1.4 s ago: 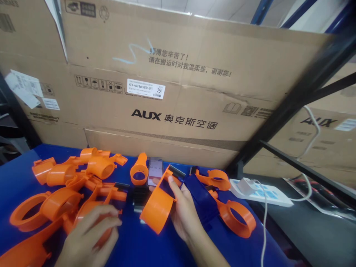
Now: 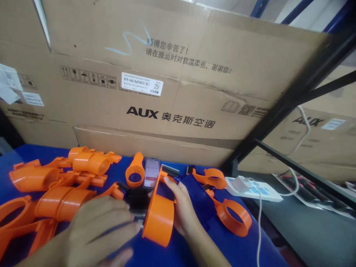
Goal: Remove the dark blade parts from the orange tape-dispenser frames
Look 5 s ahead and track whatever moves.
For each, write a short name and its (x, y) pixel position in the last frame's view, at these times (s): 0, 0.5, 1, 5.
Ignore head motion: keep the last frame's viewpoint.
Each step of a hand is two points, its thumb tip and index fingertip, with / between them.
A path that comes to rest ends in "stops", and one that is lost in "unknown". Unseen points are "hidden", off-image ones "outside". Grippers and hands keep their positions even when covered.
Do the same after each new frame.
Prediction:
orange tape-dispenser frame: (160, 215) (160, 219) (147, 223) (140, 233)
orange tape-dispenser frame: (108, 197) (97, 214) stops
dark metal blade part: (171, 171) (167, 171) (155, 177) (146, 180)
left hand: (126, 237)/(141, 228) (153, 184)/(155, 178) (150, 185)/(151, 183) (145, 183)/(146, 192)
right hand: (166, 172)/(162, 169) (165, 174)/(161, 169) (162, 189)/(163, 199) (178, 188)/(175, 175)

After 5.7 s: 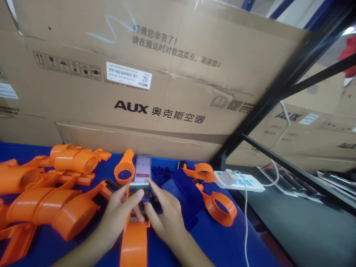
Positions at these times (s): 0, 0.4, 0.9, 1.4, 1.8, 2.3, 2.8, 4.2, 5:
orange tape-dispenser frame: (134, 237) (133, 240) (129, 235) (129, 237) (128, 239) (129, 240) (131, 239) (127, 239) (113, 234)
thin metal blade strip: hidden hidden hidden hidden hidden hidden hidden (139, 185) (179, 168)
left hand: (143, 189)/(142, 195) (142, 189)/(141, 198) (139, 183)/(135, 202) (139, 184)/(135, 205) (141, 187)/(142, 203) (141, 187)/(144, 197) (142, 187)/(142, 196) (141, 188)/(141, 196) (123, 179)/(131, 181)
right hand: (150, 200)/(148, 178) (151, 199)/(147, 179) (150, 199)/(145, 178) (148, 199)/(144, 181) (159, 190)/(151, 181) (175, 170)/(174, 167) (157, 195)/(152, 183) (153, 187)/(148, 182) (181, 171)/(181, 174)

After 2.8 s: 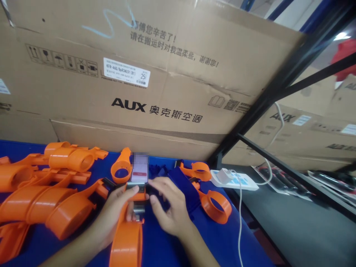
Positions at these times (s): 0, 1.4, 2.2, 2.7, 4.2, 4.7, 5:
orange tape-dispenser frame: (127, 237) (123, 237) (109, 232) (110, 232) (107, 250) (81, 232) (79, 227)
orange tape-dispenser frame: (72, 213) (72, 213) (72, 213) (72, 213) (45, 198) (57, 214) (64, 224)
dark metal blade part: (108, 183) (108, 183) hidden hidden (95, 161) (109, 171) (118, 178)
thin metal blade strip: hidden (136, 183) (177, 166) hidden hidden hidden hidden
left hand: (139, 185)/(139, 194) (138, 186)/(138, 195) (119, 177)/(127, 179) (116, 174)/(126, 181) (64, 193)/(61, 176) unknown
right hand: (154, 193)/(148, 182) (150, 185)/(144, 181) (178, 170)/(178, 173) (140, 204)/(138, 203) (107, 241)/(108, 228) (88, 266)/(96, 215) (93, 256)/(79, 244)

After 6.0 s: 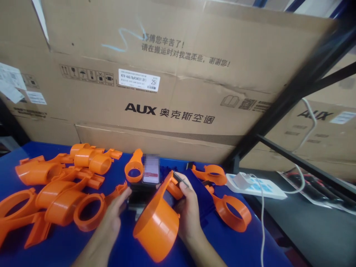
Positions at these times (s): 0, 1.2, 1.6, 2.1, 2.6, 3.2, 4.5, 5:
orange tape-dispenser frame: (158, 224) (149, 226) (154, 224) (155, 220) (151, 220) (149, 215) (142, 217) hidden
small orange tape-dispenser frame: (134, 168) (134, 168) (136, 159) (125, 169) (124, 173) stops
dark metal blade part: (180, 179) (168, 184) (170, 183) (170, 184) (157, 187) (153, 172) (149, 173) hidden
dark blue plastic plate: hidden (158, 208) (163, 208) (162, 209) (154, 213) (151, 193) (148, 194) (157, 199)
left hand: (120, 191)/(131, 184) (148, 187)/(152, 178) (146, 191)/(147, 171) (143, 194)/(136, 178) (150, 196)/(153, 180) (150, 176)/(151, 168) (149, 175)/(151, 173) unknown
right hand: (178, 181)/(172, 175) (166, 183)/(161, 182) (169, 180)/(165, 182) (169, 181)/(164, 181) (161, 183)/(156, 184) (156, 182)/(154, 183) (155, 185)/(146, 185) (164, 182)/(159, 178)

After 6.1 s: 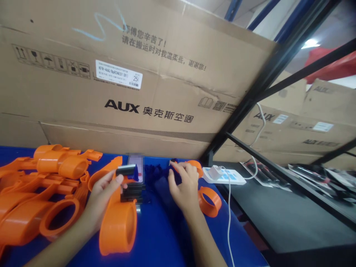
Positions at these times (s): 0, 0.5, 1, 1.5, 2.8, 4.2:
orange tape-dispenser frame: (118, 221) (127, 231) (127, 234) (118, 235) (124, 236) (119, 236)
dark metal blade part: (126, 171) (133, 182) (133, 186) hidden (132, 185) (130, 184)
left hand: (123, 175)/(125, 177) (135, 185)/(136, 183) (137, 187)/(138, 185) (134, 181)/(129, 199) (135, 185)/(132, 192) (134, 184)/(136, 185)
right hand: (172, 170)/(170, 163) (143, 193)/(142, 174) (144, 195)/(140, 176) (140, 193)/(141, 171) (143, 195)/(141, 181) (151, 186)/(145, 179)

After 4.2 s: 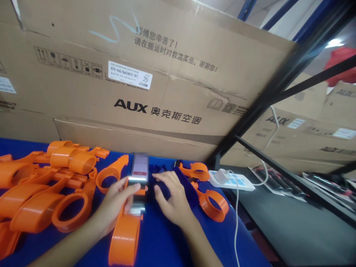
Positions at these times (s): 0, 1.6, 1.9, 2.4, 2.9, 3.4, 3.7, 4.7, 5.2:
orange tape-dispenser frame: (125, 233) hidden (115, 221) (124, 236) (111, 220) (111, 218) (111, 218) (138, 183) (95, 152)
thin metal blade strip: hidden hidden (123, 169) (140, 185) (163, 171) (142, 208) (139, 209) hidden hidden
right hand: (157, 186)/(152, 179) (137, 211)/(136, 206) (147, 194)/(144, 193) (149, 187)/(145, 187) (167, 176)/(166, 180) (150, 207)/(150, 209) (145, 208)/(146, 209) (139, 210)/(148, 171) (160, 190)/(151, 185)

